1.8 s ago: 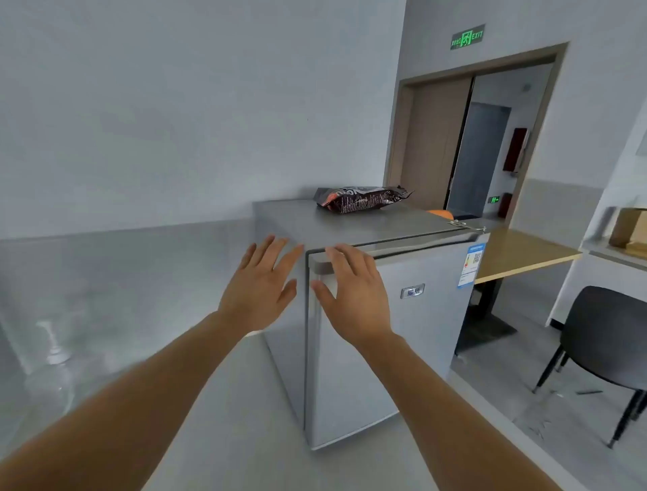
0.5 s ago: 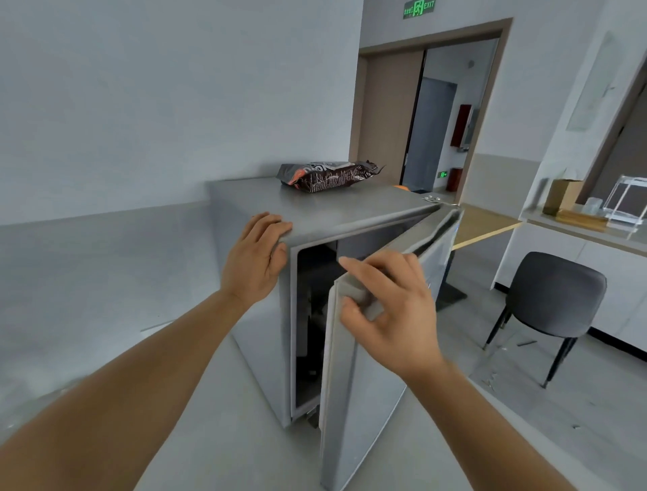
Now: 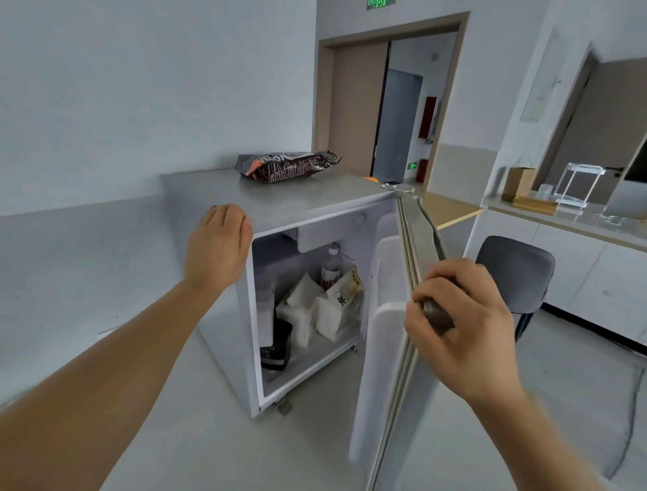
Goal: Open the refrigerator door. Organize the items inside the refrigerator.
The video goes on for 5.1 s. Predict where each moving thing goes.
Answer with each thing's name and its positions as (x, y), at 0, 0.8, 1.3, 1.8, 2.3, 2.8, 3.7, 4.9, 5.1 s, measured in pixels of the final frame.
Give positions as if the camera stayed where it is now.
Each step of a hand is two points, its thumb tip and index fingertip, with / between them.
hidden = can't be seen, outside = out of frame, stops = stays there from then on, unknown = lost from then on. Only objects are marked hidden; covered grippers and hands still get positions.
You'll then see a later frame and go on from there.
silver mini-fridge door: (399, 339) (466, 337) (464, 337) (468, 316) stops
white and yellow milk carton: (339, 304) (339, 304) (339, 304) (339, 304) (339, 304) (339, 304) (339, 304) (343, 290) (342, 289)
left hand: (239, 219)/(234, 226) (259, 222)/(247, 225) (265, 237)/(242, 232) (272, 264)/(268, 226) (270, 365)/(267, 347) (274, 347)/(271, 323) (271, 320)/(275, 314) (281, 312)/(279, 310) (286, 309)/(282, 305)
right hand: (417, 298)/(420, 306) (598, 294)/(578, 291) (591, 300)/(578, 288) (497, 291)/(491, 276) (477, 308)/(478, 290) (310, 345)/(311, 321) (284, 345)/(283, 329) (337, 301)/(349, 292) (326, 306)/(345, 288)

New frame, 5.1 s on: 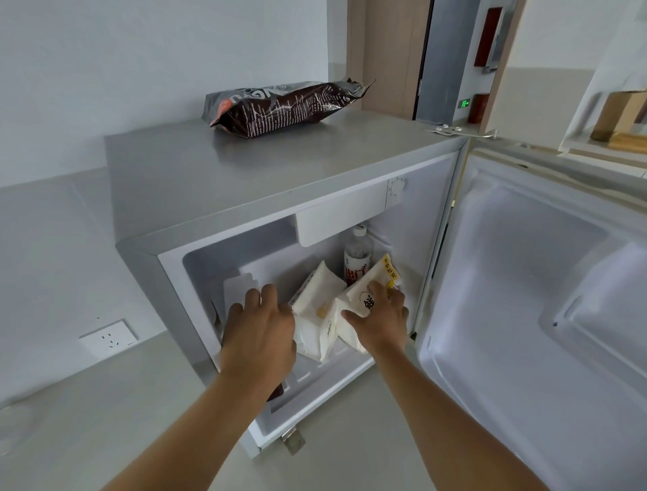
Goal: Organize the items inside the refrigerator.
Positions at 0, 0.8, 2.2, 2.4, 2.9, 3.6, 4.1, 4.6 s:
clear bottle with red-lettered label: (357, 256) (357, 256) (353, 258) (360, 256) (357, 251) (288, 295) (279, 318) (281, 312)
white and yellow milk carton: (364, 303) (352, 297) stops
white and yellow milk carton: (316, 310) (321, 292) (322, 297) (323, 294) (329, 298) (331, 332) (335, 292) (341, 348)
left hand: (281, 331)/(275, 325) (335, 331)/(317, 303) (331, 338)/(314, 303) (321, 330)/(314, 298) (328, 334)/(322, 292) (347, 344)/(309, 308) (346, 339)/(329, 306) (337, 347)/(316, 308)
right hand: (346, 312)/(372, 285) (359, 257)/(365, 237) (371, 258)/(371, 239) (379, 264)/(385, 244) (382, 262)/(389, 236) (299, 282)/(300, 263) (272, 282)/(272, 271) (285, 285)/(286, 266)

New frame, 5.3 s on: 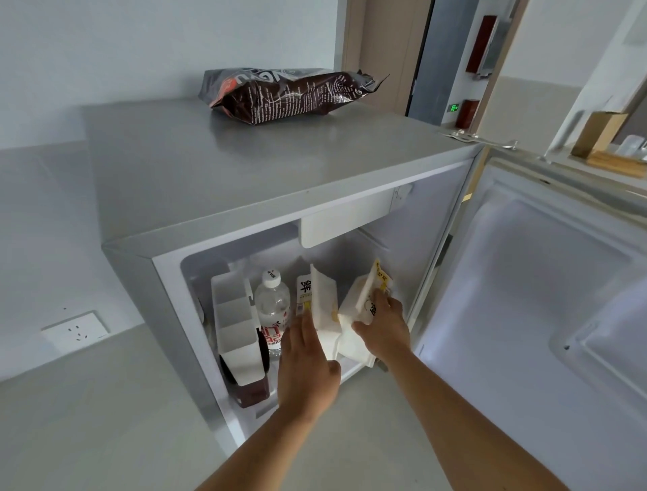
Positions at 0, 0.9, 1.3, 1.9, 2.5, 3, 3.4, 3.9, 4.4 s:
white and yellow milk carton: (362, 311) (363, 295) (361, 288) (358, 284) (369, 289) stops
white and yellow milk carton: (319, 309) (323, 310) (322, 309) (322, 310) (329, 319) (320, 319) (328, 321) (324, 318) (329, 314)
left hand: (326, 358)/(303, 308) (329, 364)/(304, 312) (330, 365)/(307, 313) (331, 363)/(308, 310) (303, 300)/(303, 243) (304, 250)/(303, 177) (316, 244)/(298, 170) (313, 242)/(299, 168) (306, 240)/(297, 168)
right hand: (352, 321)/(376, 290) (348, 319)/(383, 309) (367, 312)/(389, 301) (369, 342)/(370, 307) (295, 351)/(340, 303) (311, 338)/(335, 308) (313, 342)/(353, 306) (314, 331)/(352, 297) (321, 327)/(366, 297)

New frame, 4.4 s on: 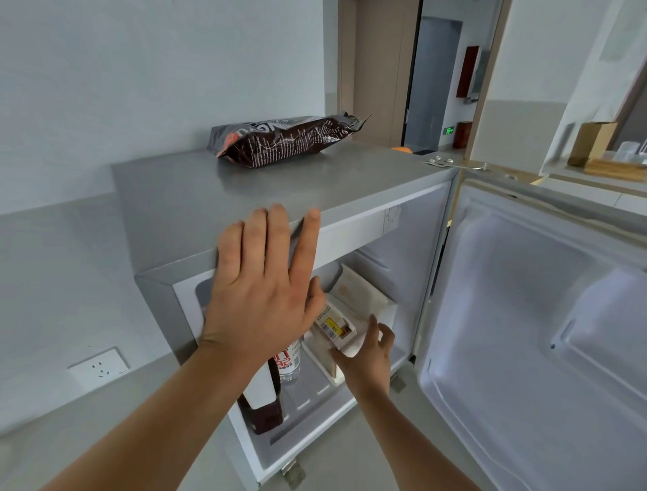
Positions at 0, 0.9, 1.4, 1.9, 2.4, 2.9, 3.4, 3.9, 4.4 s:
clear bottle with red-lettered label: (287, 359) (287, 359) (287, 359) (287, 359) (284, 351) (289, 343) (287, 344) (291, 354) (293, 353)
white and yellow milk carton: (333, 333) (333, 331) (327, 371) stops
left hand: (303, 264)/(290, 203) (298, 263)/(290, 203) (285, 259)/(292, 203) (279, 265)/(299, 208) (286, 271)/(300, 209) stops
right hand: (329, 349)/(370, 317) (324, 351)/(368, 332) (333, 331)/(327, 320) (268, 305)/(295, 283) (280, 294)/(289, 298) (279, 292)/(283, 294) (285, 291)/(284, 291) (290, 297)/(294, 299) (299, 310)/(296, 295)

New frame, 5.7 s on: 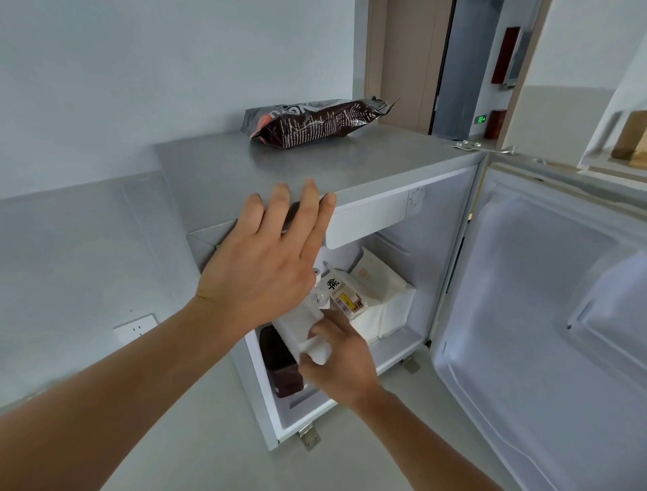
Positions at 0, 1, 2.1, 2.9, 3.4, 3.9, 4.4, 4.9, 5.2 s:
translucent white plastic box: (303, 330) (369, 264) (373, 268) stops
brown Hershey's cocoa container: (280, 362) (280, 362) (285, 355) (280, 346) (282, 352) (283, 347) (282, 341) (281, 339) (277, 342)
right hand: (304, 356)/(312, 339) (385, 268)/(392, 262) (277, 358)/(299, 347) (270, 361)/(287, 340) (291, 362)/(289, 342) (301, 364)/(291, 340) (299, 356)/(303, 345) (294, 354)/(299, 333) (283, 357)/(270, 325)

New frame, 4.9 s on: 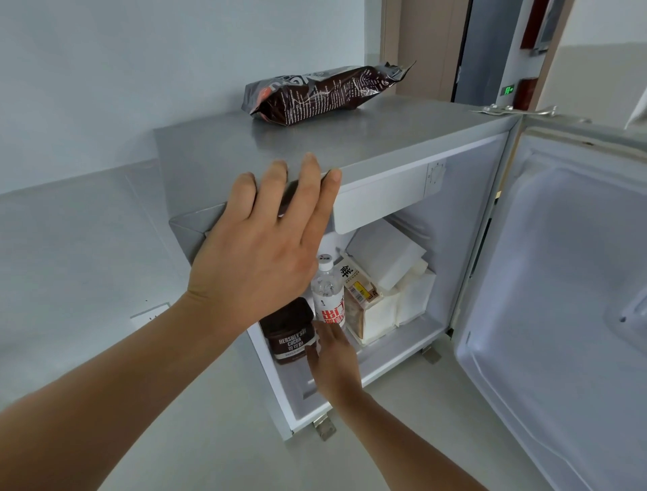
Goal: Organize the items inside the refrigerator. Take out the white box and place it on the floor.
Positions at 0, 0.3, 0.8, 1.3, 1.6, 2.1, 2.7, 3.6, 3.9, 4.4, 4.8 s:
white and yellow milk carton: (368, 305) (368, 305) (368, 305) (368, 305) (368, 305) (370, 291) (356, 296) (368, 308) stops
translucent white plastic box: (385, 254) (385, 254) (385, 254) (385, 254) (385, 254) (385, 254) (385, 254) (378, 252) (387, 252) (387, 302) (365, 380)
left hand: (310, 223)/(326, 157) (311, 224)/(326, 159) (312, 223)/(326, 158) (312, 221)/(326, 158) (311, 220)/(325, 156) (314, 221)/(328, 156) (313, 221)/(325, 156) (313, 224)/(318, 159) (358, 297)/(365, 265) (387, 307)/(381, 319) (361, 371)/(359, 357)
right hand: (306, 344)/(311, 322) (295, 347)/(281, 314) (303, 346)/(295, 333) (300, 356)/(292, 336) (333, 291)/(349, 273) (316, 299)/(334, 269) (354, 285)/(358, 269) (403, 247)/(415, 242) (410, 252)/(415, 262) (417, 351)/(419, 356) (393, 394)/(401, 372)

